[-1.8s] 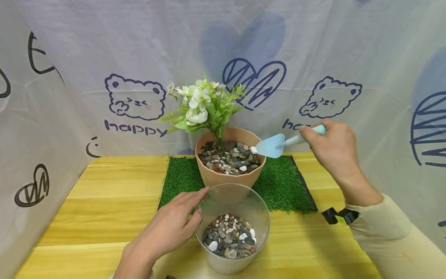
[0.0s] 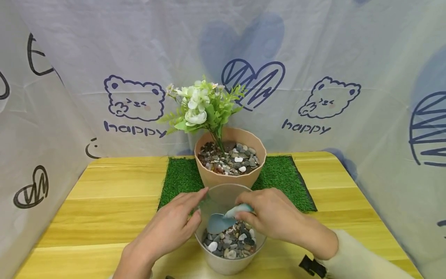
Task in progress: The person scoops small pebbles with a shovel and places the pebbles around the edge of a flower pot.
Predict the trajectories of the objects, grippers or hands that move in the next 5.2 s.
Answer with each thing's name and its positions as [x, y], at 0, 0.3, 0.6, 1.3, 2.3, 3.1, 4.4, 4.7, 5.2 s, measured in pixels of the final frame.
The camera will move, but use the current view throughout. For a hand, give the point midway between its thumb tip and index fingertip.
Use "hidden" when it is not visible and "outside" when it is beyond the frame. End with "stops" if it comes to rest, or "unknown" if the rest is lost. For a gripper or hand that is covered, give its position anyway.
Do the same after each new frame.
small light blue shovel: [222, 222] [233, 219] [237, 213] [234, 219] [237, 223] [244, 233] [234, 236] [231, 238] [240, 213]
right hand: [234, 208] [243, 206] [245, 206] [243, 214] [241, 212] [243, 207] [244, 209] [242, 210] [247, 198]

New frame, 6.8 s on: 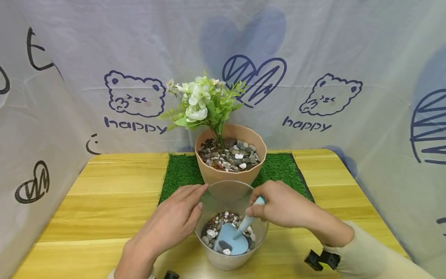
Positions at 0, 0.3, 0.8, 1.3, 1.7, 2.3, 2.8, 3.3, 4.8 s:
small light blue shovel: [236, 236] [233, 233] [232, 229] [232, 224] [234, 223] [239, 220] [257, 178] [270, 151] [271, 145]
right hand: [246, 209] [248, 204] [251, 198] [254, 193] [255, 192] [265, 190] [288, 155] [298, 136] [293, 129]

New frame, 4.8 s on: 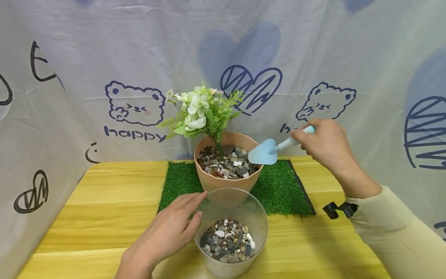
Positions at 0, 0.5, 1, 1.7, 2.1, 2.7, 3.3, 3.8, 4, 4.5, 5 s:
small light blue shovel: [269, 151] [262, 148] [235, 205] [222, 222] [222, 225] [224, 222] [229, 231] [233, 241] [233, 243] [231, 241] [230, 238]
right hand: [289, 135] [287, 136] [251, 188] [231, 209] [231, 211] [234, 208] [237, 210] [241, 214] [241, 216] [244, 213] [249, 207]

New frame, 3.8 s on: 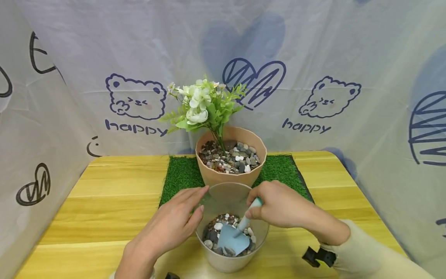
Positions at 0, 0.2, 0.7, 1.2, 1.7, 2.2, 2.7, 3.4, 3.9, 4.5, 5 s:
small light blue shovel: [235, 236] [235, 238] [232, 236] [232, 233] [229, 228] [231, 227] [236, 221] [269, 150] [273, 148] [269, 147] [239, 198]
right hand: [243, 209] [243, 211] [246, 209] [251, 202] [257, 199] [260, 199] [266, 192] [300, 137] [297, 134] [294, 135] [257, 183]

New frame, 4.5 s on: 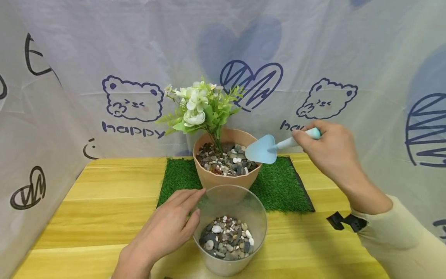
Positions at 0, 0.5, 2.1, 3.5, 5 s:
small light blue shovel: [267, 149] [236, 201] [230, 239] [233, 240] [258, 170]
right hand: [291, 136] [254, 185] [240, 212] [246, 210] [288, 152]

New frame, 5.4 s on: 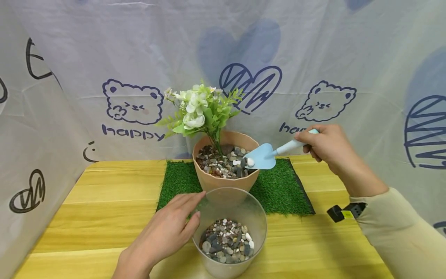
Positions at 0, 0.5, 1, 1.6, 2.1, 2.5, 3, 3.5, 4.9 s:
small light blue shovel: [266, 156] [262, 153] [261, 149] [239, 211] [234, 225] [239, 235] [241, 235] [227, 218] [228, 234]
right hand: [290, 138] [284, 137] [284, 135] [247, 194] [240, 216] [242, 218] [243, 209] [236, 202] [236, 216]

